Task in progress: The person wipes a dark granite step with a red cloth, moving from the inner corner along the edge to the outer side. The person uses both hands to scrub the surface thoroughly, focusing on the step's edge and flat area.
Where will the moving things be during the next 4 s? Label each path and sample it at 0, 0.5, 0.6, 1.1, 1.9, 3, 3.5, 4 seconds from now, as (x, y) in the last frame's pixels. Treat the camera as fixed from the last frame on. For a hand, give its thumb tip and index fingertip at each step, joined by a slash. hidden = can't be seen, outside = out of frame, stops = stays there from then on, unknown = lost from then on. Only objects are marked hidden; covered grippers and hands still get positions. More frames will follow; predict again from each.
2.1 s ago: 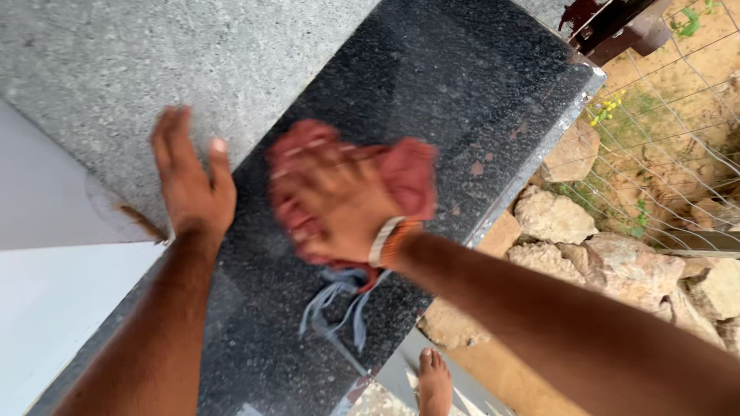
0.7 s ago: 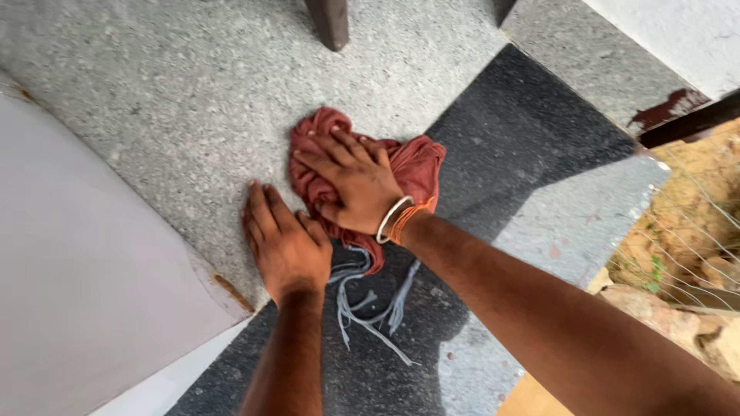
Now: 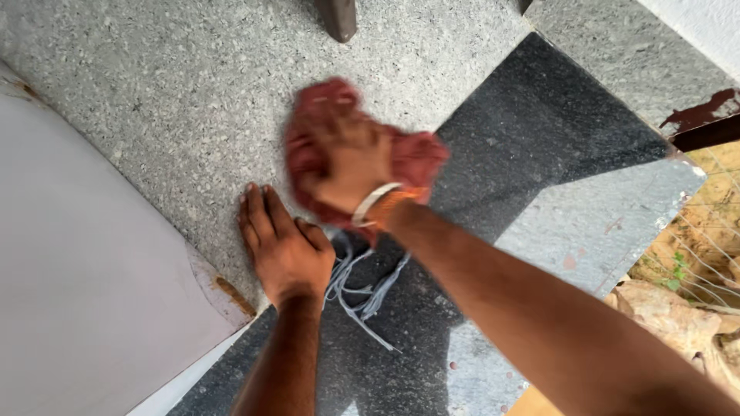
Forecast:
red cloth with blue strings: (356, 156) (265, 112) (281, 114) (225, 119) (424, 102) (417, 135) (457, 116) (466, 73)
left hand: (301, 224)/(267, 188) (313, 225)/(270, 199) (308, 226)/(270, 200) (314, 224)/(272, 198) (297, 223)/(266, 196) (321, 159)/(292, 130) (334, 155)/(296, 125) (335, 156)/(296, 124)
right hand: (305, 182)/(300, 132) (204, 133)/(193, 96) (221, 134)/(211, 89) (182, 154)/(153, 114) (369, 125)/(374, 67) (356, 147)/(374, 88) (392, 116)/(416, 58) (409, 74)/(442, 13)

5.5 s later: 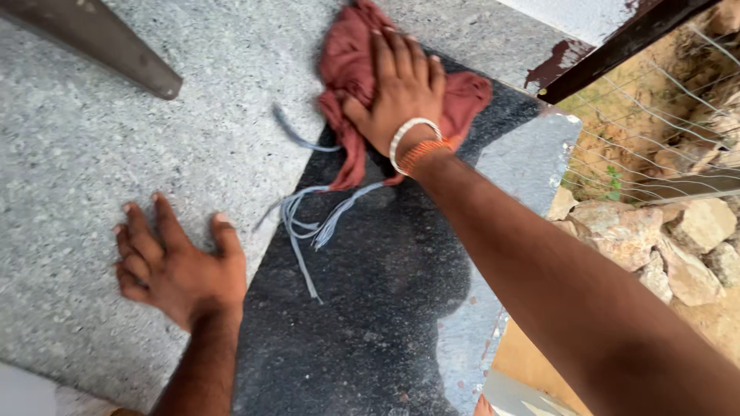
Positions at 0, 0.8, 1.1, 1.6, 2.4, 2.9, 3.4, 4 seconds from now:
red cloth with blue strings: (393, 92) (297, 109) (280, 53) (278, 147) (318, 150) (373, 186) (427, 165) (443, 147)
left hand: (217, 220)/(156, 199) (218, 222)/(154, 201) (224, 224)/(160, 202) (224, 227)/(162, 204) (223, 217)/(159, 196) (234, 214)/(185, 179) (302, 200)/(275, 148) (299, 194)/(280, 148)
right hand: (340, 94)/(378, 27) (244, 122)/(259, 46) (232, 66)/(240, 15) (229, 199)/(236, 111) (263, 185)/(269, 110) (325, 247)/(333, 172) (371, 197)/(391, 126) (380, 169)/(406, 95)

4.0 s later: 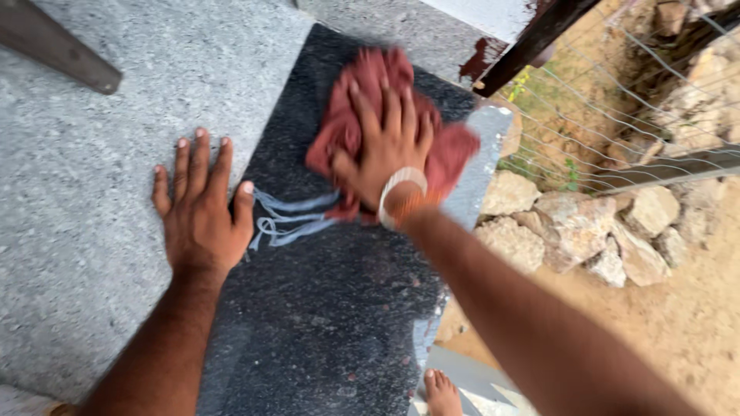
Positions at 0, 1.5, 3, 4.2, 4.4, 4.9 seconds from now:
red cloth with blue strings: (387, 136) (419, 142) (318, 350) (360, 352) (400, 260) (381, 267)
left hand: (248, 185)/(226, 140) (243, 186)/(224, 142) (165, 305)/(175, 294) (230, 236)/(221, 263) (235, 233)/(227, 264) (248, 239)/(239, 266)
right hand: (328, 159)/(349, 86) (360, 162)/(398, 95) (284, 389)/(271, 324) (336, 401)/(308, 326) (360, 292)/(351, 222) (342, 298)/(331, 226)

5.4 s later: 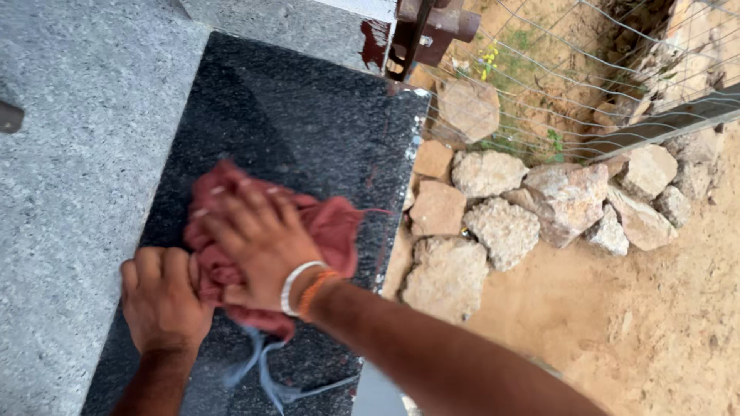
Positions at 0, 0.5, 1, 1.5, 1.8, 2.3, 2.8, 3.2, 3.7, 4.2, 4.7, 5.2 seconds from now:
red cloth with blue strings: (272, 245) (336, 218) (327, 204) (310, 167) (327, 203) (326, 194) (325, 192) (294, 129) (294, 164) (337, 172) (336, 165) (327, 140)
left hand: (200, 256)/(183, 263) (241, 261)/(220, 213) (241, 259)/(220, 213) (234, 257)/(205, 208) (237, 242)/(205, 192) (247, 228)/(211, 182) (245, 230)/(215, 184) (246, 227)/(216, 181) (243, 229)/(212, 186) (272, 186)/(240, 137) (286, 195)/(246, 143) (288, 206)/(260, 161)
right hand: (232, 286)/(209, 208) (303, 251)/(290, 175) (292, 236)/(290, 162) (265, 193)/(266, 117) (283, 224)/(284, 146) (284, 223)/(278, 152) (277, 209)/(296, 132) (249, 128)/(276, 61) (278, 162)/(307, 107) (321, 161)/(368, 112) (319, 154)/(376, 100) (308, 141)/(358, 83)

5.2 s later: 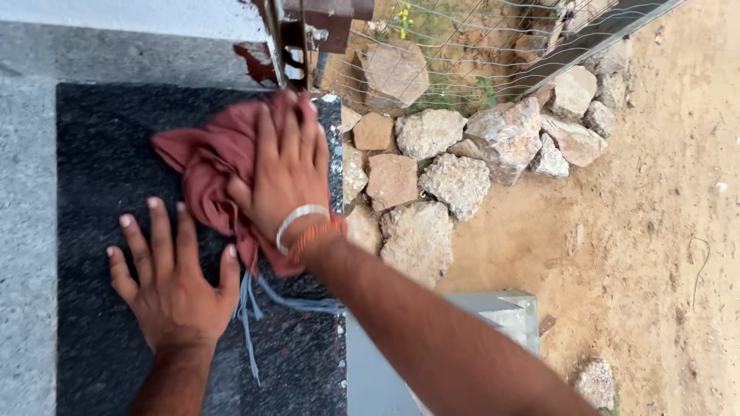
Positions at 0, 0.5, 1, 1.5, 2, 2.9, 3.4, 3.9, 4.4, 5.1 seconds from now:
red cloth with blue strings: (249, 176) (254, 172) (294, 150) (279, 226) (304, 379) (331, 346) (287, 316) outside (456, 412) outside
left hand: (229, 253)/(183, 215) (226, 247)/(181, 205) (224, 245)/(182, 203) (228, 244)/(184, 205) (250, 336)/(220, 295) outside outside outside/(357, 411) (437, 392)/(424, 370) outside/(396, 405)
right hand: (228, 182)/(262, 106) (231, 175)/(251, 100) (269, 142)/(325, 82) (269, 234)/(277, 157) (307, 388)/(268, 330) (321, 381)/(286, 347) (275, 365)/(230, 343) outside/(371, 413) (468, 365)/(461, 352) (382, 388)/(352, 367)

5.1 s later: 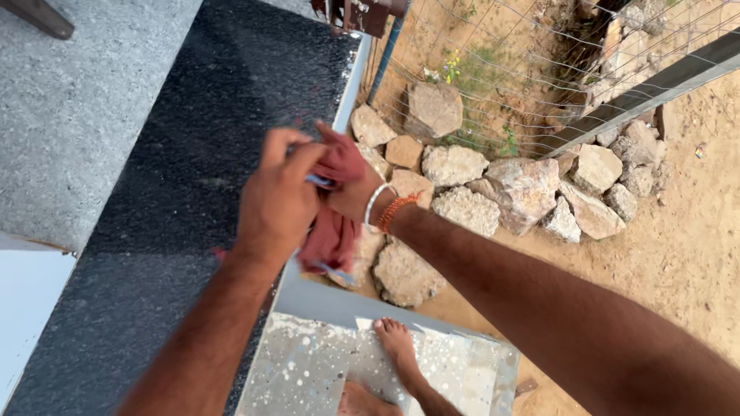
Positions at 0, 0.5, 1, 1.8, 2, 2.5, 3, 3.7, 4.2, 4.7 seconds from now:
red cloth with blue strings: (333, 202) (295, 209) (277, 233) (178, 413) outside outside outside outside outside outside
left hand: (301, 176)/(317, 150) (250, 192)/(269, 179) (249, 234)/(249, 211) outside/(156, 399) outside outside outside outside outside outside
right hand: (317, 191)/(302, 151) (305, 203)/(307, 195) (250, 205)/(250, 180) (150, 399)/(168, 385) outside/(178, 353) outside outside outside outside outside

